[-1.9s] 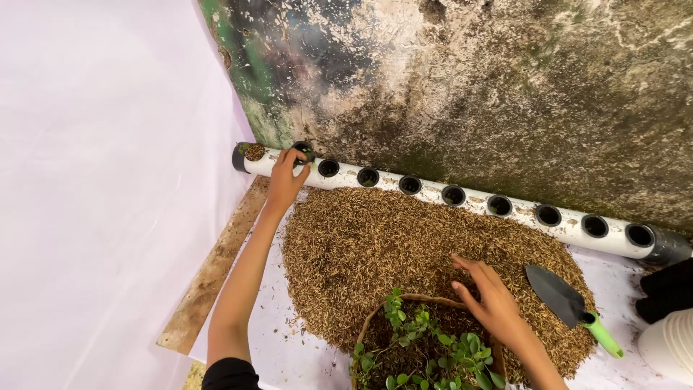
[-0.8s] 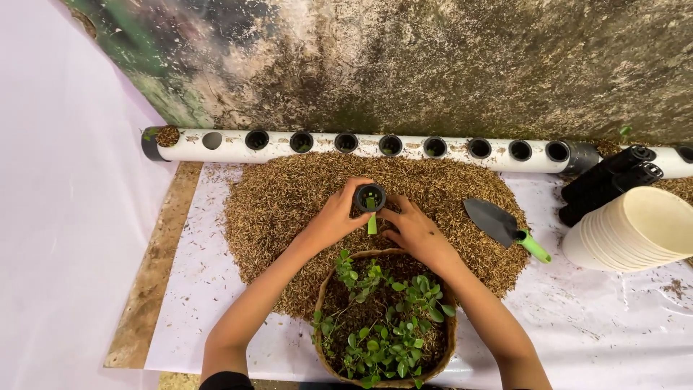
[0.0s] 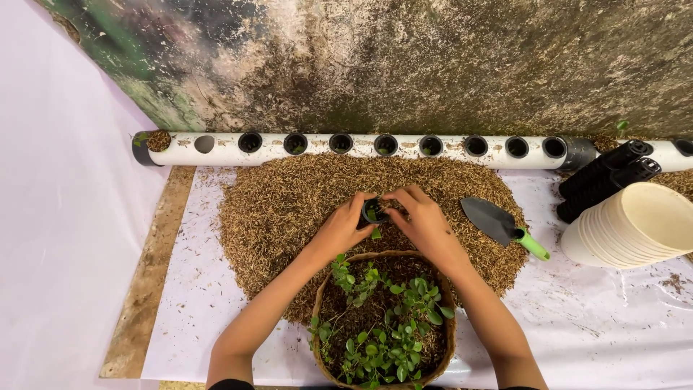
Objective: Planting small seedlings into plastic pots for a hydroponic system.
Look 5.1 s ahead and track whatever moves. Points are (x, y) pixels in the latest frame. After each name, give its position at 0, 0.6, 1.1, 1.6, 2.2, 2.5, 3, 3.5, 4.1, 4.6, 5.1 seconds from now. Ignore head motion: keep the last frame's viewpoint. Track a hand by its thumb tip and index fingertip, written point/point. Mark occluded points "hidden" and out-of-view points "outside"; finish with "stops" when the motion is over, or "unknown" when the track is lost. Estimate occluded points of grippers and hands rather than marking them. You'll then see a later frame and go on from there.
left hand: (372, 226)/(374, 200) (373, 232)/(375, 203) (356, 211)/(361, 195) (344, 226)/(350, 221) (416, 227)/(422, 220) (423, 227)/(430, 213) (372, 235)/(378, 201) (368, 225)/(373, 192) (367, 237)/(377, 204) (379, 233)/(378, 198) (378, 236)/(376, 192)
right hand: (389, 212)/(383, 198) (398, 224)/(396, 211) (392, 236)/(395, 217) (391, 235)/(395, 216) (396, 238)/(400, 230) (411, 221)/(418, 210) (401, 230)/(394, 209) (389, 235)/(388, 211) (399, 238)/(391, 218) (391, 207)/(384, 193) (387, 211)/(378, 196)

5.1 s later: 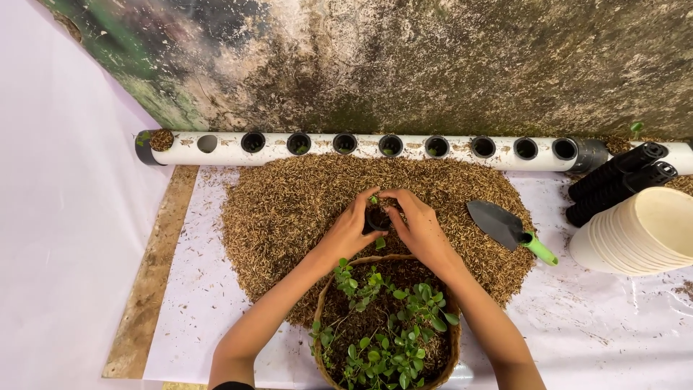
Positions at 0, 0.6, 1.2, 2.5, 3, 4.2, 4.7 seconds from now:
left hand: (379, 235)/(378, 190) (378, 235)/(378, 202) (376, 240)/(376, 193) (379, 237)/(379, 211) stops
right hand: (389, 210)/(380, 194) (400, 206)/(390, 194) (370, 244)/(367, 210) (379, 217)/(383, 218) (377, 219)/(386, 225) (378, 219)/(390, 231) (383, 231)/(388, 225)

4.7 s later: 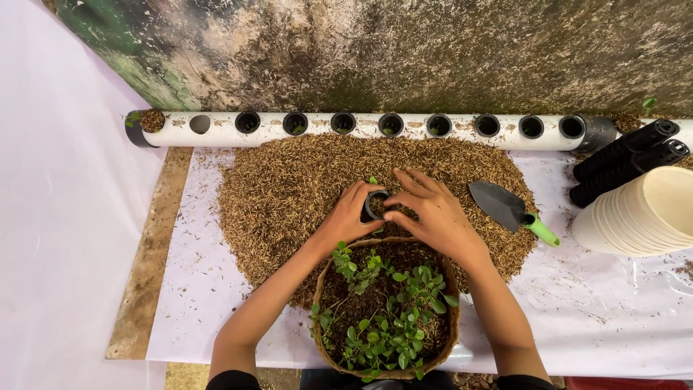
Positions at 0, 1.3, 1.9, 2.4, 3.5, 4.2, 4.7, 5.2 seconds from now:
left hand: (385, 220)/(384, 191) (384, 221)/(385, 189) (384, 220)/(379, 182) (385, 218)/(380, 182) (381, 220)/(376, 173) (386, 221)/(384, 174) (385, 221)/(383, 188) (386, 221)/(384, 190)
right hand: (385, 215)/(390, 208) (417, 224)/(408, 212) (392, 195)/(379, 180) (393, 196)/(375, 184) (378, 235)/(369, 214) (374, 231)/(368, 201) (382, 210)/(386, 217) (384, 201)/(388, 207)

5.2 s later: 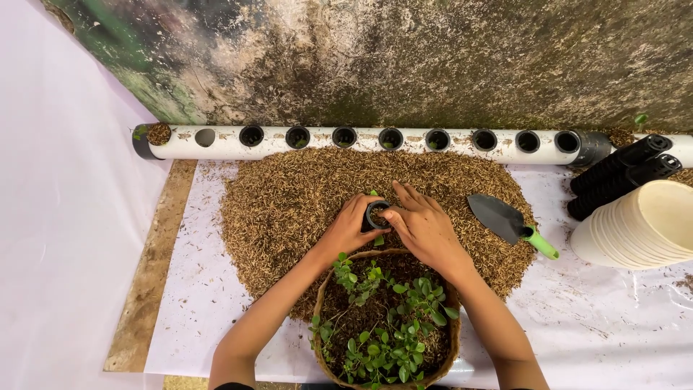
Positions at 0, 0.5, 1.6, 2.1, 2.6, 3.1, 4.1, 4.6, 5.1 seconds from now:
right hand: (384, 212)/(388, 218) (375, 220)/(380, 220) (375, 215)/(386, 223) (375, 216)/(387, 219) (378, 212)/(393, 220) (377, 211)/(389, 220) (387, 202)/(386, 206) (407, 230)/(397, 211) (389, 210)/(378, 198)

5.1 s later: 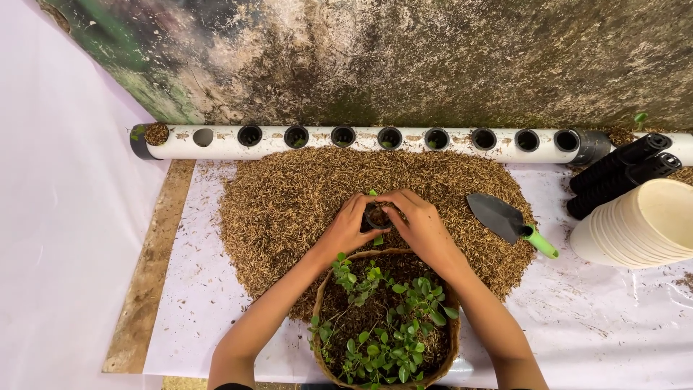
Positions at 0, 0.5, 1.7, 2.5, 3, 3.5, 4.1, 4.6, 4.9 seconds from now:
left hand: (382, 231)/(378, 201) (384, 233)/(379, 203) (387, 234)/(382, 185) stops
right hand: (388, 209)/(377, 197) (392, 204)/(380, 195) (387, 239)/(383, 211) (387, 239)/(390, 216) (375, 232)/(375, 205) (390, 243)/(387, 230) (367, 238)/(364, 213) (384, 228)/(384, 211) (376, 236)/(378, 220)

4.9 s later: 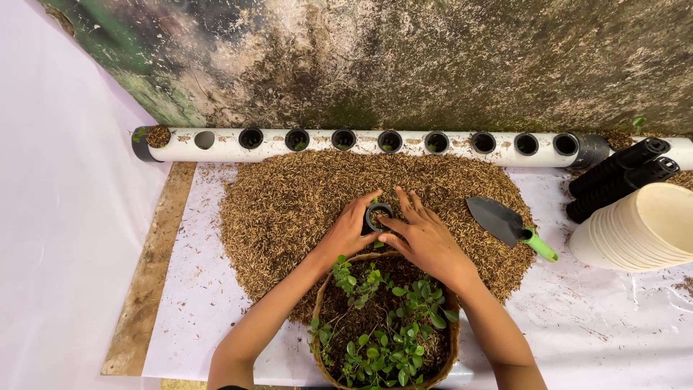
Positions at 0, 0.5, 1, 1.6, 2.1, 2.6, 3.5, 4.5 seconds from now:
right hand: (377, 239)/(378, 222) (405, 217)/(394, 207) (408, 225)/(402, 218) (387, 213)/(376, 204) (390, 208)/(380, 201) (406, 207)/(388, 194) (423, 232)/(387, 211) (423, 229)/(388, 208)

